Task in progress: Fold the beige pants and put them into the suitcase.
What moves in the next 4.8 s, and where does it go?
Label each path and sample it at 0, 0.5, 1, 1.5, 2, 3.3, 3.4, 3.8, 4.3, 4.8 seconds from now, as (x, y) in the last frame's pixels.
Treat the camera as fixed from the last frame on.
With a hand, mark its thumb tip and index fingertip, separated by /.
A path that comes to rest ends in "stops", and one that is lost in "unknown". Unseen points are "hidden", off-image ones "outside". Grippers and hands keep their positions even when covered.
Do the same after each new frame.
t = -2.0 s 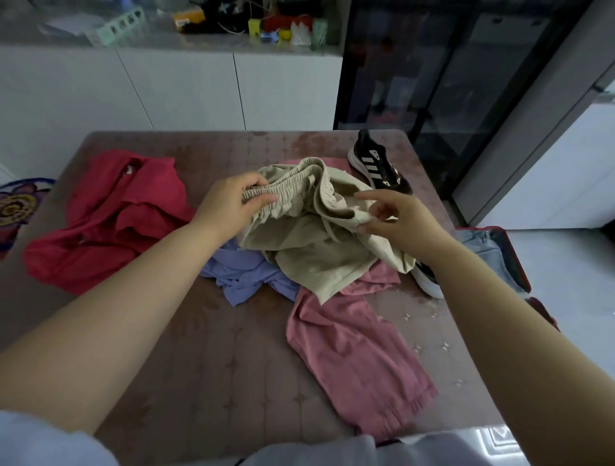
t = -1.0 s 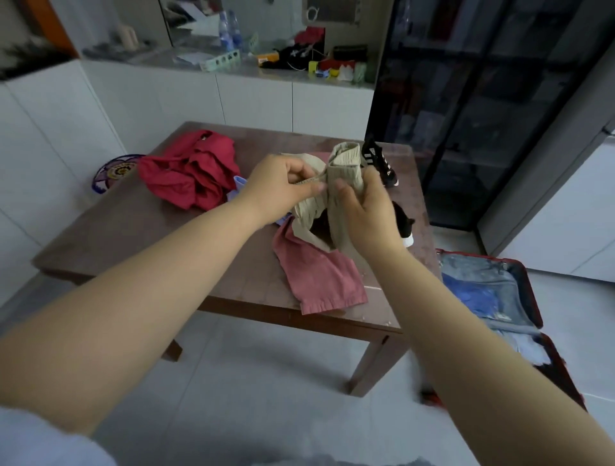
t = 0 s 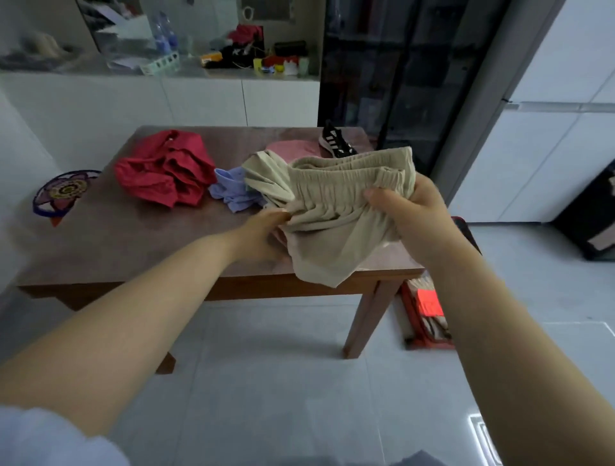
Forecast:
beige pants: (332, 211) (402, 210) (379, 266) (372, 279) (367, 264) (284, 256) (287, 259) (293, 267) (302, 292) (326, 287)
left hand: (289, 260)/(301, 221) (362, 270)/(355, 218) (381, 360)/(378, 346) (374, 375)/(366, 339) (357, 357)/(345, 314) (285, 262)/(272, 227) (294, 264)/(285, 232) (289, 265)/(292, 258) (300, 300)/(307, 290) (290, 231)/(314, 243)
right hand: (363, 192)/(359, 182) (470, 173)/(467, 163) (442, 185)/(441, 177) (433, 189)/(428, 178) (421, 171)/(423, 158) (312, 260)/(308, 249) (315, 262)/(310, 249) (323, 267)/(325, 261) (336, 282)/(334, 277) (343, 242)/(344, 238)

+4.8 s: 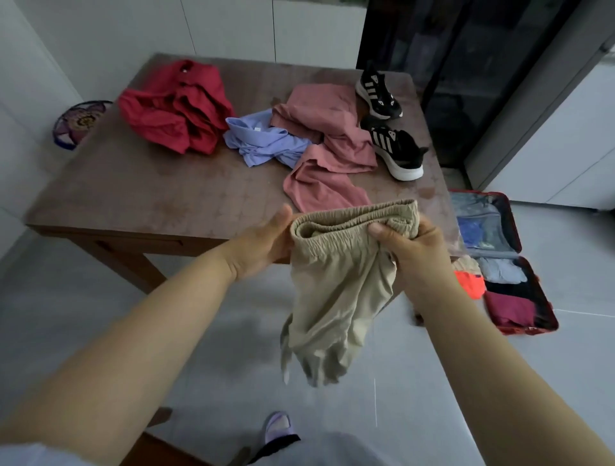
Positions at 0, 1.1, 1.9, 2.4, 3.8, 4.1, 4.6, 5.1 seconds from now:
beige pants: (341, 283) (364, 283) (383, 304) (361, 295) (331, 154) (327, 164) (320, 188) (321, 192)
left hand: (303, 211)/(334, 224) (367, 214)/(374, 200) (396, 207)/(380, 192) (359, 195)/(376, 191) (291, 60)/(295, 52) (277, 84)/(281, 76) (279, 132)/(284, 126) (307, 140)/(306, 128)
right hand: (371, 230)/(373, 224) (409, 182)/(387, 206) (340, 272)/(352, 206) (401, 257)/(397, 225) (379, 27)/(373, 7) (356, 50)/(351, 42) (332, 138)/(331, 119) (335, 153)/(335, 134)

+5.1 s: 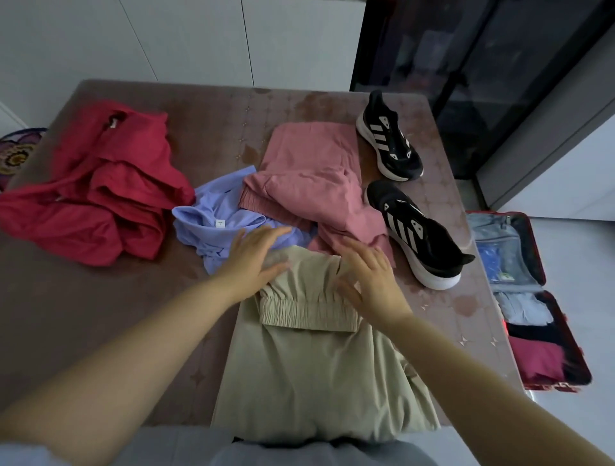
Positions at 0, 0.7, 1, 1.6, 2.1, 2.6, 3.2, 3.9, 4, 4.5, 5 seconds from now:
beige pants: (317, 351) (314, 340) (313, 296) (305, 345) (310, 345) (310, 344) (312, 321) (308, 356) (309, 355) (312, 348) (314, 339)
left hand: (292, 261)/(291, 230) (276, 256)/(264, 244) (271, 156)/(256, 150) (269, 303)/(277, 282) (273, 298)/(263, 246) (280, 285)/(273, 261) (263, 199)/(256, 191) (299, 313)/(305, 273) (287, 323)/(287, 272) (281, 292)/(270, 248) (270, 274)/(257, 260)
right hand: (336, 275)/(334, 243) (354, 280)/(361, 263) (369, 177)/(384, 169) (336, 331)/(329, 294) (334, 318)/(347, 264) (341, 307)/(350, 265) (358, 213)/(366, 206) (309, 340)/(313, 281) (326, 343)/(339, 282) (346, 315)/(367, 267) (372, 296)/(372, 269)

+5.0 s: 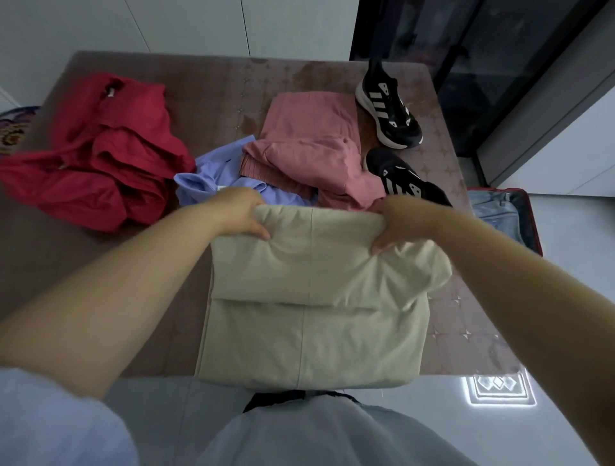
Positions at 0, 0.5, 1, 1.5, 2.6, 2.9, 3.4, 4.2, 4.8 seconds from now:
beige pants: (315, 296) (310, 303) (310, 308) (308, 304) (316, 300) (313, 302) (306, 302) (306, 306) (304, 311)
left hand: (272, 236)/(259, 222) (242, 265)/(252, 257) (300, 275)/(293, 232) (264, 256)/(260, 224) (216, 336)/(244, 300) (239, 340)/(250, 309) (295, 299)/(285, 271) (303, 312)/(289, 280) (325, 356)/(283, 296)
right hand: (371, 254)/(370, 229) (388, 275)/(380, 268) (315, 287)/(318, 240) (343, 270)/(354, 226) (392, 336)/(364, 315) (357, 352)/(353, 322) (318, 313)/(329, 260) (318, 280)/(324, 243) (298, 288)/(309, 262)

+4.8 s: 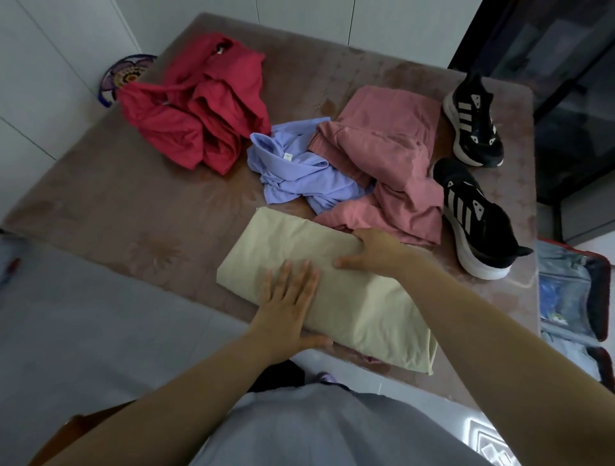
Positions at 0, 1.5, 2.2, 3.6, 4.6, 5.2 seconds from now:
beige pants: (329, 288) (376, 278) (341, 275) (347, 273) outside outside
left hand: (335, 335)/(313, 269) (333, 264)/(320, 234) (350, 237)/(326, 194) (331, 255)/(322, 230) outside outside
right hand: (330, 265)/(347, 247) (418, 246)/(421, 233) (336, 264)/(390, 225) (362, 286)/(422, 243) outside outside

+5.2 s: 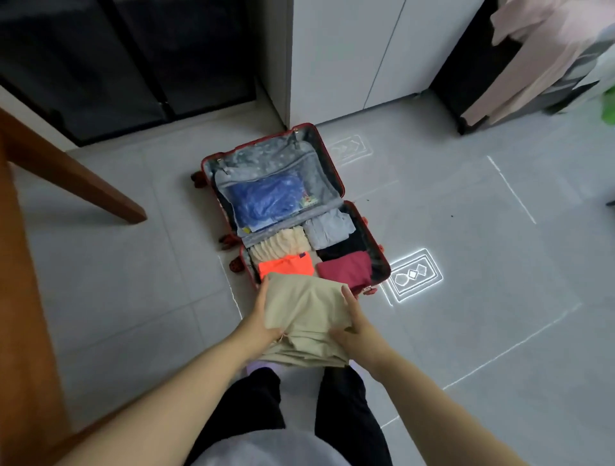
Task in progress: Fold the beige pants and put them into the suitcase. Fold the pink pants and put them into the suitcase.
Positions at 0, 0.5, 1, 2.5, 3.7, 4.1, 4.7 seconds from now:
beige pants: (306, 319) (312, 297) (294, 286) (286, 311) hidden hidden hidden
left hand: (287, 331)/(269, 275) (300, 310)/(284, 284) (286, 295)/(278, 274) (237, 367)/(191, 342) unknown
right hand: (333, 330)/(342, 289) (321, 300)/(316, 291) (300, 295)/(302, 267) (307, 331)/(292, 277) outside outside outside

